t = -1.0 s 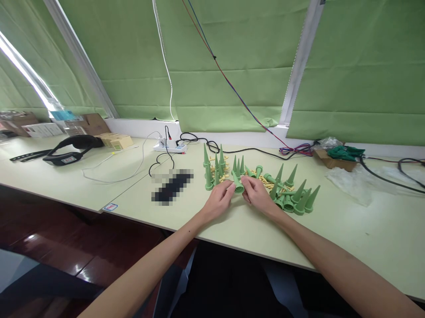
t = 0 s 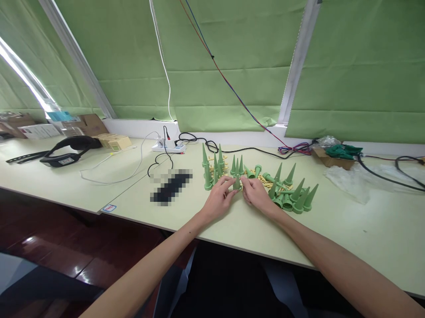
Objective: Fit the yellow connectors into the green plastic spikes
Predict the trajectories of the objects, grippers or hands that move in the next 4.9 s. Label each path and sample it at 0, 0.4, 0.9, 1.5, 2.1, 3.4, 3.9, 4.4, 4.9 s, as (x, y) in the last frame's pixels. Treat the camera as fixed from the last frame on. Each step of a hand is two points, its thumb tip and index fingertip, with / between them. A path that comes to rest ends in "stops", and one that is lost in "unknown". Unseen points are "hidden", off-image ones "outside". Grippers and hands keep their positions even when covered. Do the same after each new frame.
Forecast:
green plastic spike: (237, 183) (234, 185) (231, 188) (230, 187) (230, 188) (225, 184) (227, 184) stops
left hand: (237, 190)/(240, 184) (233, 183)/(231, 191) (229, 180)/(232, 190) (229, 180)/(232, 190) (231, 181)/(233, 195) (230, 181)/(227, 185) (233, 183)/(230, 184) (230, 182)/(227, 185) (230, 182)/(228, 187)
right hand: (240, 175)/(248, 195) (235, 179)/(245, 196) (232, 185)/(242, 199) (232, 191)/(241, 202) (232, 195)/(239, 205) (246, 184)/(240, 181) (242, 187)/(233, 178) (241, 190)/(232, 182) (242, 187)/(235, 186)

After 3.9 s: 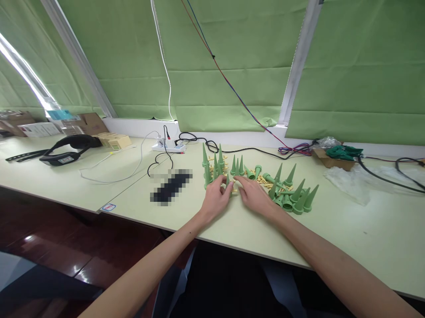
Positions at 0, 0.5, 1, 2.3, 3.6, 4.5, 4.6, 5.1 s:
yellow connector: (234, 188) (233, 187) (234, 188) (231, 182) (236, 179) (233, 183) stops
right hand: (242, 187)/(233, 178) (241, 190)/(232, 182) (242, 188)/(235, 186) (234, 185)/(229, 182) (239, 180)/(237, 182) (235, 183)/(234, 187) (235, 183)/(234, 189) (236, 181)/(242, 194)

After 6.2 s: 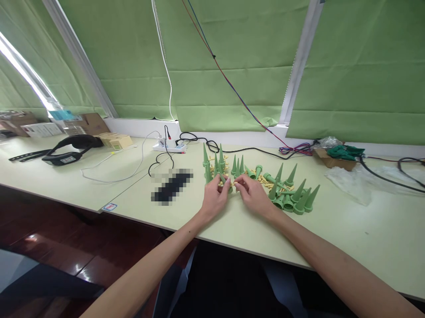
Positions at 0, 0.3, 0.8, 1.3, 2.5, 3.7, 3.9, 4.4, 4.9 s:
right hand: (236, 183)/(235, 187) (236, 181)/(242, 192) (236, 181)/(239, 189) (237, 180)/(243, 194) (234, 189)/(235, 191) (234, 190)/(233, 188) (235, 189)/(234, 190) (234, 189)/(233, 189) (236, 188)/(237, 192)

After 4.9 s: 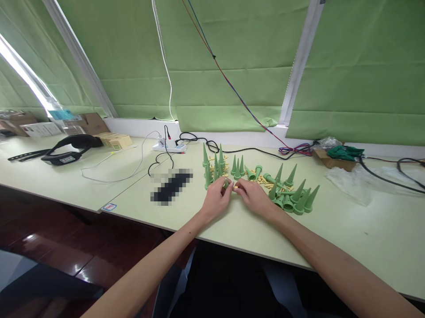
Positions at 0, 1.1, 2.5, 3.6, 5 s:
right hand: (236, 188)/(237, 192) (238, 186)/(237, 187) (237, 187)/(238, 190) (237, 188)/(238, 189) (247, 182)/(241, 177)

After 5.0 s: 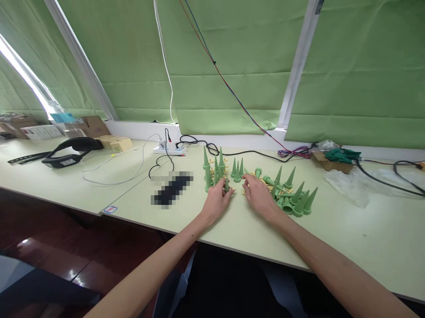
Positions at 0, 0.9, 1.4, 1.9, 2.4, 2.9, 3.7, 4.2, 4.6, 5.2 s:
green plastic spike: (237, 173) (237, 173) (237, 173) (237, 174) (239, 185) (232, 187) stops
left hand: (233, 190)/(231, 186) (233, 195)/(234, 197) (233, 195)/(234, 196) (233, 195)/(235, 196) (237, 190)/(234, 186) (235, 193)/(229, 198) stops
right hand: (247, 185)/(241, 179) (250, 187)/(246, 179) (243, 186)/(238, 176) (247, 184)/(234, 170) (251, 186)/(235, 178) (249, 187)/(238, 174) (250, 195)/(247, 189) (253, 195)/(248, 191) (251, 193)/(248, 192) (248, 190)/(244, 189)

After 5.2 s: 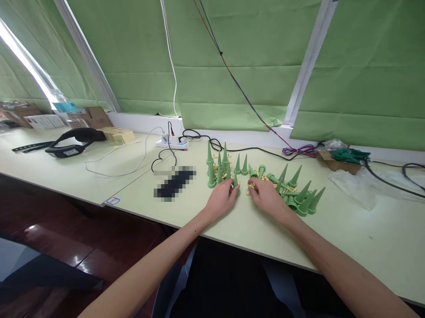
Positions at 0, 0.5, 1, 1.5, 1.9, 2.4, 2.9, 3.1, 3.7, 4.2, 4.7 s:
yellow connector: (251, 186) (247, 186) (243, 187) (244, 186) (246, 184) (245, 181) (242, 184) (241, 184) (240, 185) (240, 187) (242, 188)
right hand: (251, 186)/(247, 186) (245, 185)/(247, 190) (243, 185)/(245, 191) (243, 186)/(243, 187) (244, 186)/(244, 185) (243, 182)/(242, 182) (241, 182)/(242, 188) (241, 182)/(242, 187) (241, 183)/(241, 189) (241, 183)/(245, 194) (242, 180)/(247, 196)

